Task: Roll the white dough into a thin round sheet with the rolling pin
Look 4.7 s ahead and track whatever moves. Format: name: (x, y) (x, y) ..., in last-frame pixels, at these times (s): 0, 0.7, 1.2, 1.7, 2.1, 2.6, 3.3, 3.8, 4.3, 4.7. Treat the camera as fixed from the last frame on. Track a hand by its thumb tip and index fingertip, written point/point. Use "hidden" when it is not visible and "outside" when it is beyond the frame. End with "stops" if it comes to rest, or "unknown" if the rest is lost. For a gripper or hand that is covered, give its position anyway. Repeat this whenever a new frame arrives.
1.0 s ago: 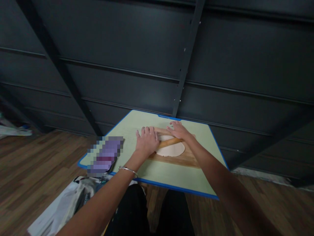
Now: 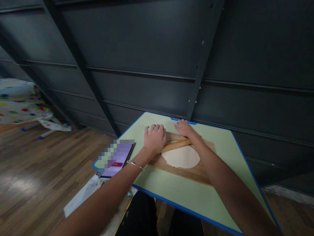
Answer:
wooden rolling pin: (176, 146) (172, 144) (177, 144) (178, 146) (179, 149) (182, 155) (187, 159) (184, 159) (182, 156) (181, 152)
left hand: (164, 130)/(163, 130) (165, 126)/(163, 128) (166, 129)/(164, 128) (171, 137)/(167, 131) (170, 141)/(166, 133) (180, 153)/(174, 142) (182, 155)/(174, 144) (175, 150)/(170, 137) (174, 145)/(168, 137) (174, 141)/(170, 135)
right hand: (174, 125)/(176, 124) (172, 120)/(172, 120) (173, 122)/(173, 122) (173, 129)/(176, 126) (174, 133)/(179, 130) (182, 139)/(184, 138) (191, 145)/(191, 141) (189, 147)/(188, 139) (184, 146)/(185, 139) (181, 142)/(182, 136)

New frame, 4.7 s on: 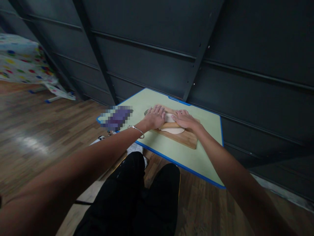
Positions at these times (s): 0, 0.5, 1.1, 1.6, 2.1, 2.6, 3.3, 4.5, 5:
left hand: (164, 114)/(163, 110) (162, 104)/(161, 107) (164, 103)/(163, 106) (161, 101)/(161, 103) (161, 109)/(162, 108) (163, 113)/(162, 110) (166, 123)/(164, 119) (165, 113)/(164, 110) (163, 113)/(162, 113)
right hand: (171, 116)/(173, 114) (170, 108)/(174, 104) (170, 107)/(173, 103) (170, 108)/(174, 105) (171, 109)/(175, 107) (173, 113)/(177, 112) (177, 122)/(180, 119) (175, 117)/(179, 116) (175, 114)/(178, 113)

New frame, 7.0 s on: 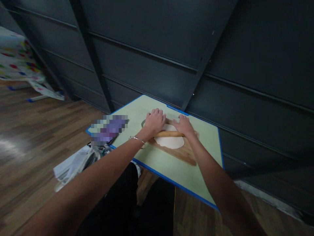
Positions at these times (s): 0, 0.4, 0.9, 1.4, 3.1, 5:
wooden rolling pin: (169, 134) (171, 139) (173, 141) (170, 137) (172, 132) (174, 129)
left hand: (165, 115)/(162, 116) (168, 126)/(164, 125) (169, 134)/(167, 126) (169, 128)/(168, 127) (170, 116)/(170, 116) (173, 108)/(173, 108)
right hand: (174, 120)/(178, 119) (179, 128)/(181, 129) (180, 133)/(181, 131) (172, 132)/(171, 127) (173, 119)/(175, 117) unknown

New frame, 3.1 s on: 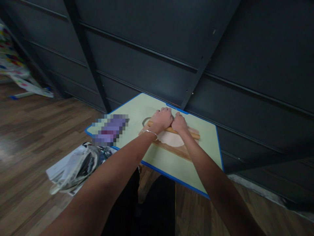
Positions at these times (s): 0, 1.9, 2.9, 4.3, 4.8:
wooden rolling pin: (173, 130) (174, 127) (174, 128) (172, 134) (170, 139)
left hand: (170, 115)/(170, 114) (173, 106)/(172, 107) (172, 106)/(171, 107) (168, 119)/(167, 119) (165, 127)/(165, 124)

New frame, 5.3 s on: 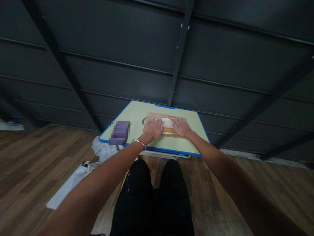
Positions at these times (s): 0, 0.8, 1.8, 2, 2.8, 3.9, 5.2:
wooden rolling pin: (167, 130) (169, 127) (167, 123) (167, 124) (166, 122) (166, 122) (166, 117)
left hand: (162, 126)/(161, 120) (162, 119)/(159, 116) (163, 115)/(160, 117) (163, 114)/(161, 114) (161, 112)/(159, 114) (165, 114)/(162, 113) (165, 105)/(160, 110)
right hand: (173, 124)/(172, 121) (178, 120)/(180, 120) (169, 119)/(171, 118) (172, 118)/(173, 118) (170, 117)/(168, 118) (168, 116)/(170, 117) (173, 108)/(174, 113)

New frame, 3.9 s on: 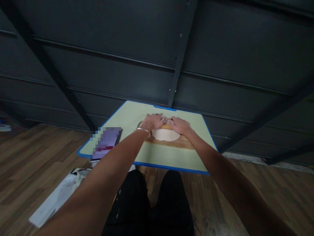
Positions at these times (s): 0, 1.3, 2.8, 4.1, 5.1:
wooden rolling pin: (166, 127) (166, 121) (167, 120) (166, 122) (166, 130)
left hand: (165, 118)/(162, 117) (165, 108)/(159, 113) (167, 104)/(162, 107) (166, 108)/(160, 112) (161, 128)/(160, 125)
right hand: (169, 121)/(171, 121) (174, 111)/(176, 115) unknown

